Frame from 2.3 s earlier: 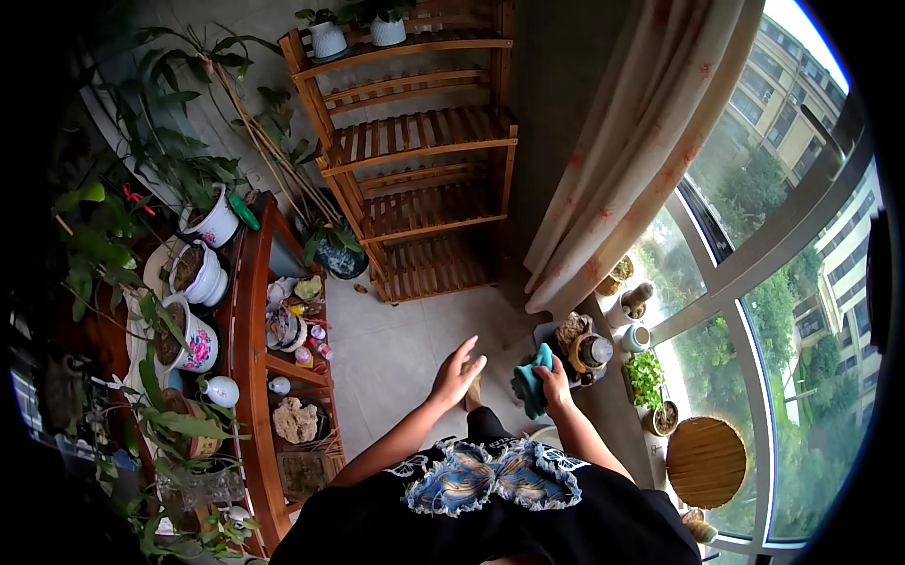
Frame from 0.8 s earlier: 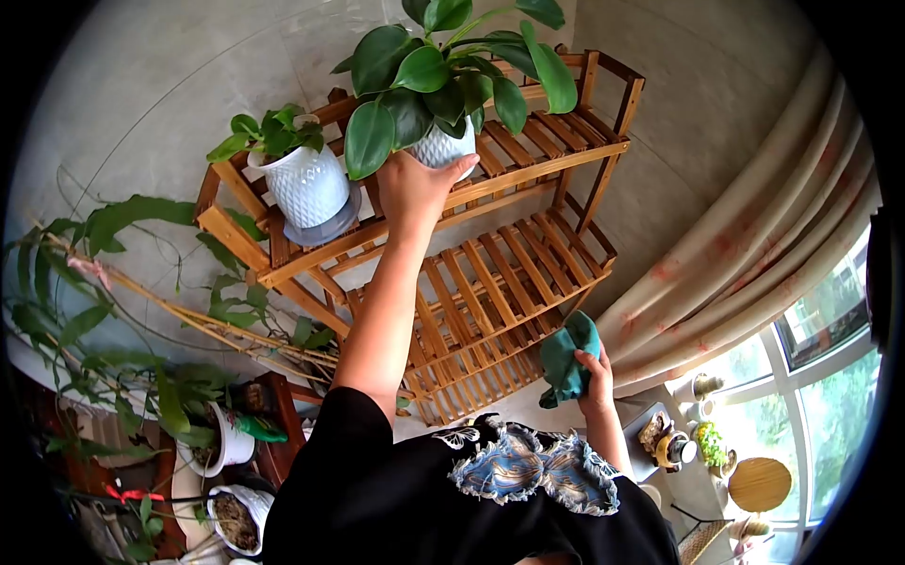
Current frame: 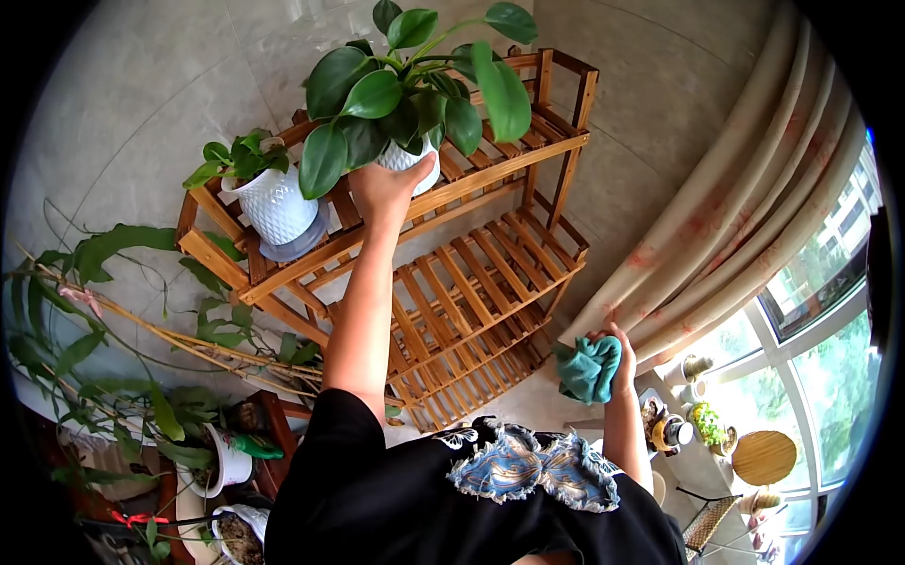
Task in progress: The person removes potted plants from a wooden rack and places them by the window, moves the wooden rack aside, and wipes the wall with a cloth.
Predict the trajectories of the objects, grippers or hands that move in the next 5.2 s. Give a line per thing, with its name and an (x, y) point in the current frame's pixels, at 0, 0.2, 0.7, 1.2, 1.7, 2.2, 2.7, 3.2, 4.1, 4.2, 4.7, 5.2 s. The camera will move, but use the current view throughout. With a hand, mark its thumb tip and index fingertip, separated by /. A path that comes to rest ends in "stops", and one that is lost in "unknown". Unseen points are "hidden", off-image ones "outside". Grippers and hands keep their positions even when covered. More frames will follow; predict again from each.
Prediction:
large leafy plant in white pot: (404, 130) (431, 134) (683, 283) (712, 329) (740, 392) (724, 407) (744, 446) (735, 498) (724, 557) outside outside outside
teal cloth: (588, 369) (587, 365) (577, 351) (603, 391) (641, 439) (640, 469) (653, 511) (679, 535) hidden hidden hidden hidden
left hand: (435, 155)/(396, 132) (449, 164)/(408, 132) (562, 286)/(552, 211) (605, 337)/(607, 268) (618, 379)/(641, 325) (635, 411)/(659, 393) (684, 458)/(702, 437) (692, 491)/(690, 487) (688, 549)/(697, 542) (685, 558)/(695, 551) outside outside
right hand: (618, 322)/(598, 334) (599, 329)/(579, 318) (600, 319)/(579, 244) (641, 351)/(603, 315) (659, 405)/(648, 366) (677, 438)/(675, 416) (686, 492)/(682, 487) (718, 518)/(723, 516) unknown

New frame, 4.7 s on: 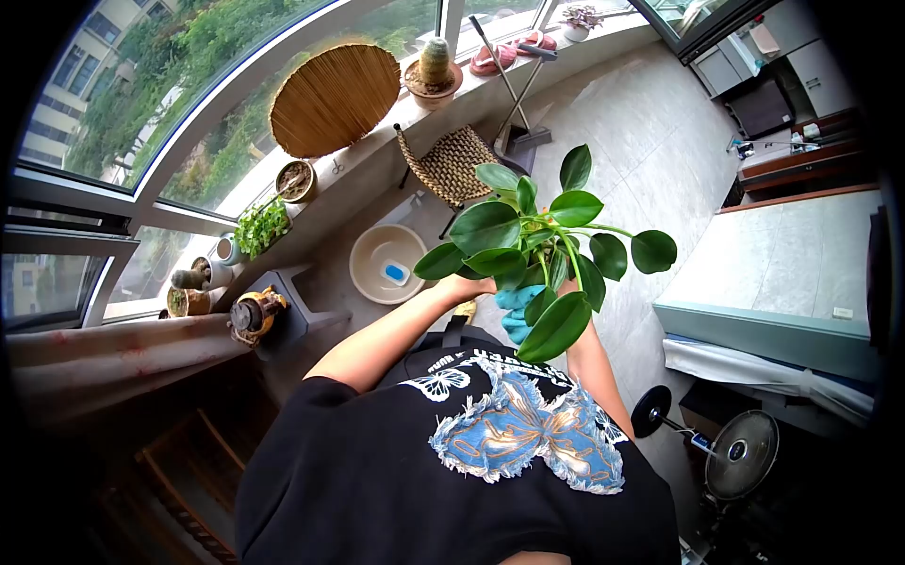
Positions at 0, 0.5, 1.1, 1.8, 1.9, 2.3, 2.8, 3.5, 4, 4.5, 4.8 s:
large leafy plant in white pot: (537, 247) (535, 236) (512, 242) (573, 259) hidden hidden hidden hidden hidden (730, 123) (728, 106)
left hand: (511, 282)/(509, 267) (513, 274)/(509, 266) (507, 281)/(496, 234) (533, 298)/(535, 242) (521, 290)/(518, 241) (458, 265)/(453, 247) (419, 234)/(422, 233) (510, 141)/(513, 143) (626, 121)/(624, 122) (664, 100)/(659, 101) (670, 98)/(666, 98)

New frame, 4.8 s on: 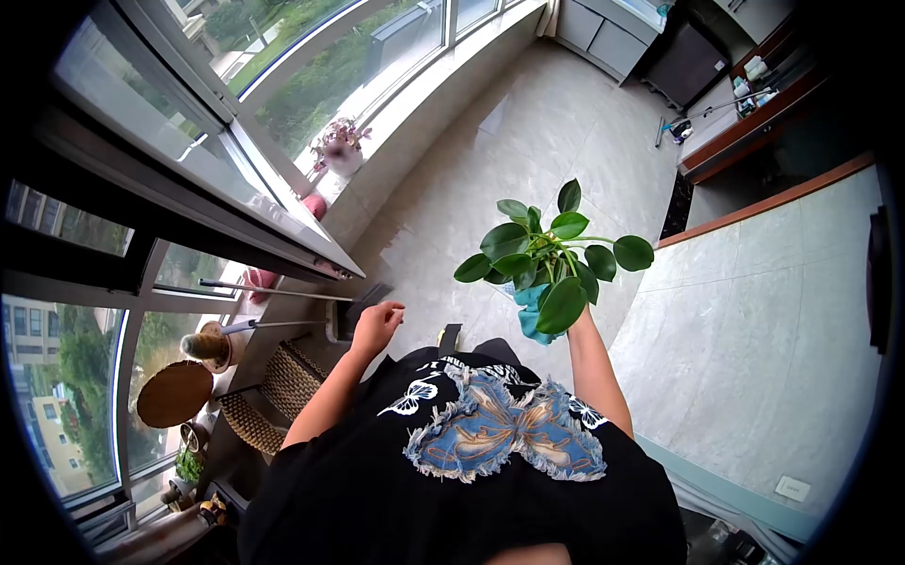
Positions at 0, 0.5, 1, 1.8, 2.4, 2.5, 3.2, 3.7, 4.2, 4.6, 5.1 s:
large leafy plant in white pot: (544, 257) (526, 143) (460, 95) (403, 94) (400, 99) stops
teal cloth: (533, 314) (539, 203) (483, 146) (425, 128) (421, 128) (421, 128) (444, 136) (460, 146) (420, 283) (352, 387) (257, 443)
left hand: (400, 313)/(400, 309) (400, 308)/(399, 306) (384, 307)/(382, 303) (424, 296)/(423, 296) (433, 277)/(432, 278) (436, 277)/(434, 278) (445, 341)/(444, 340) (454, 336)/(452, 334) (431, 413)/(425, 410) (398, 451)/(394, 447) (310, 511)/(306, 507)
right hand: (549, 268)/(542, 270) (532, 165)/(528, 171) (458, 118)/(457, 125) (412, 115)/(413, 121) (410, 111)/(411, 116) (410, 110)/(412, 115) (433, 120)/(431, 120) (451, 136)/(443, 141) (388, 261)/(392, 285) (330, 387)/(339, 393) (241, 442)/(252, 446)

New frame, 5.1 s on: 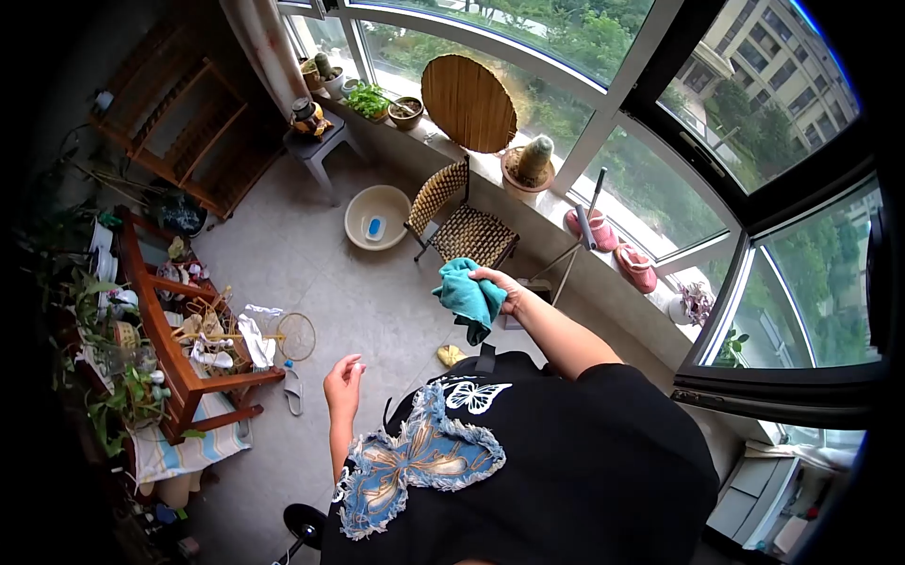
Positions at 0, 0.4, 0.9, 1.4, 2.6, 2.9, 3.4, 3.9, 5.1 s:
small plant in white pot with saucer: (103, 100) (103, 100) (103, 100) (103, 100) (103, 100) (120, 82) (117, 83) (115, 83) (156, 57)
teal cloth: (471, 297) (356, 225) (316, 160) (263, 101) (173, 75) (145, 78) (143, 88) (141, 90) (161, 91)
left hand: (357, 366)/(358, 357) (273, 318)/(275, 312) (215, 206)/(217, 203) (194, 164)/(196, 162) (122, 90)/(112, 97) (125, 82)/(116, 91) (125, 80)/(122, 84) (124, 80)/(121, 82) (170, 60)/(176, 51)
right hand: (470, 273)/(450, 278) (354, 201)/(346, 212) (320, 141)/(316, 150) (267, 88)/(264, 95) (171, 67)/(171, 73) (139, 73)/(138, 75) (134, 86)/(140, 83) (134, 86)/(140, 85) (172, 74)/(175, 75)

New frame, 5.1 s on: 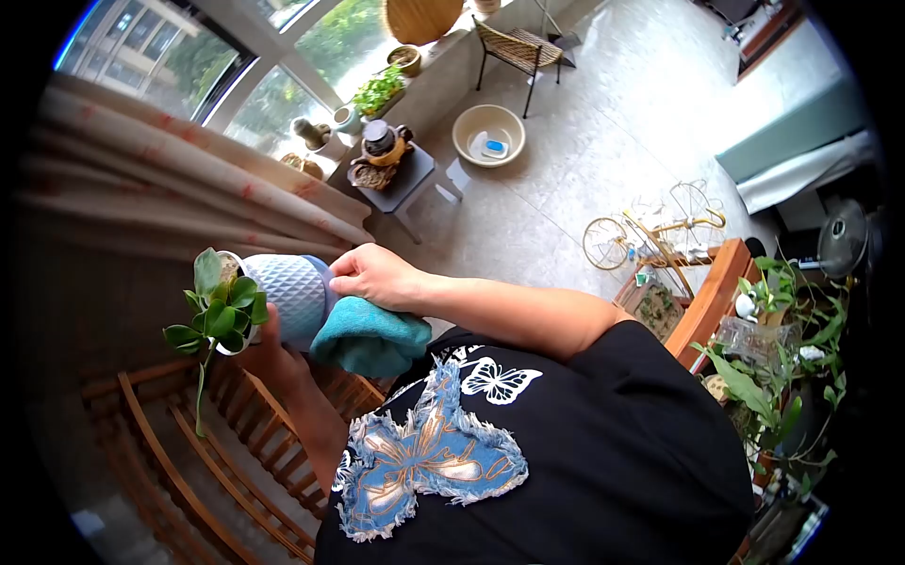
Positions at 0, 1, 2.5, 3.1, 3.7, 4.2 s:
small plant in white pot with saucer: (271, 301) (505, 107) (460, 10) (449, 19) (436, 42) (436, 43)
teal cloth: (371, 338) (529, 201) (502, 41) (486, 31) (461, 56) (460, 55)
left hand: (265, 306)/(231, 297) (531, 103)/(519, 76) outside (461, 9)/(439, 11) (445, 29)/(431, 30) (446, 29)/(428, 34)
right hand: (331, 287)/(326, 291) (538, 156)/(524, 153) (490, 26)/(482, 29) (473, 22)/(469, 25) (455, 44)/(453, 47) (456, 45)/(456, 41)

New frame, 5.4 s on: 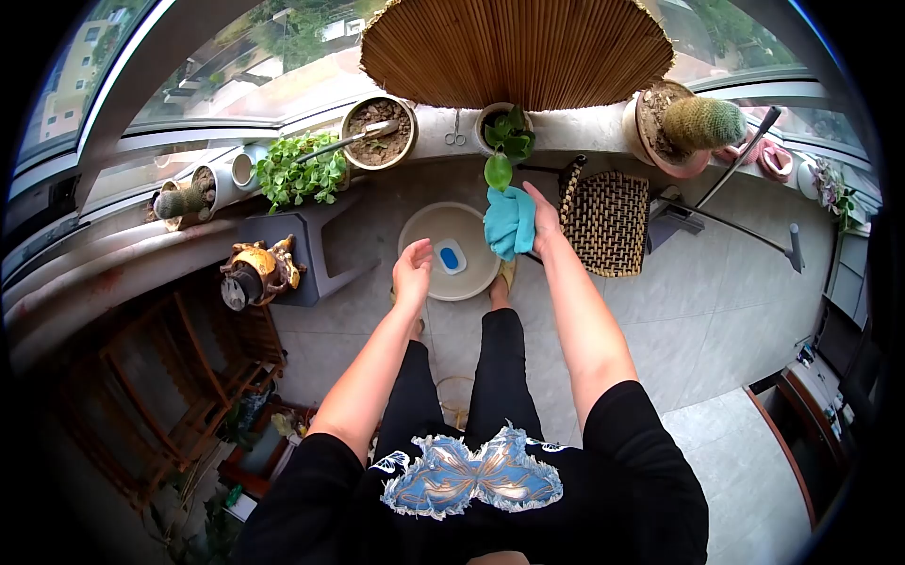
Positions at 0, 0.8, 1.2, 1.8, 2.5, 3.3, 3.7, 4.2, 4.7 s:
teal cloth: (509, 222) (507, 201) (498, 195) (490, 250) (278, 481) (222, 439) (187, 411) (161, 420) (146, 394)
left hand: (427, 263)/(427, 238) (480, 128)/(482, 110) (481, 132)/(485, 113) (440, 182)/(436, 182) (269, 489)/(262, 474) (251, 477)/(250, 469) (205, 460)/(204, 454) (189, 466)/(190, 459) (181, 456)/(180, 448)
right hand: (523, 195)/(522, 183) (514, 170)/(528, 155) (510, 165)/(524, 149) (514, 214)/(489, 218) (292, 498)/(287, 459) (218, 442)/(213, 431) (177, 409)/(171, 395) (144, 416)/(145, 401) (125, 391)/(133, 379)

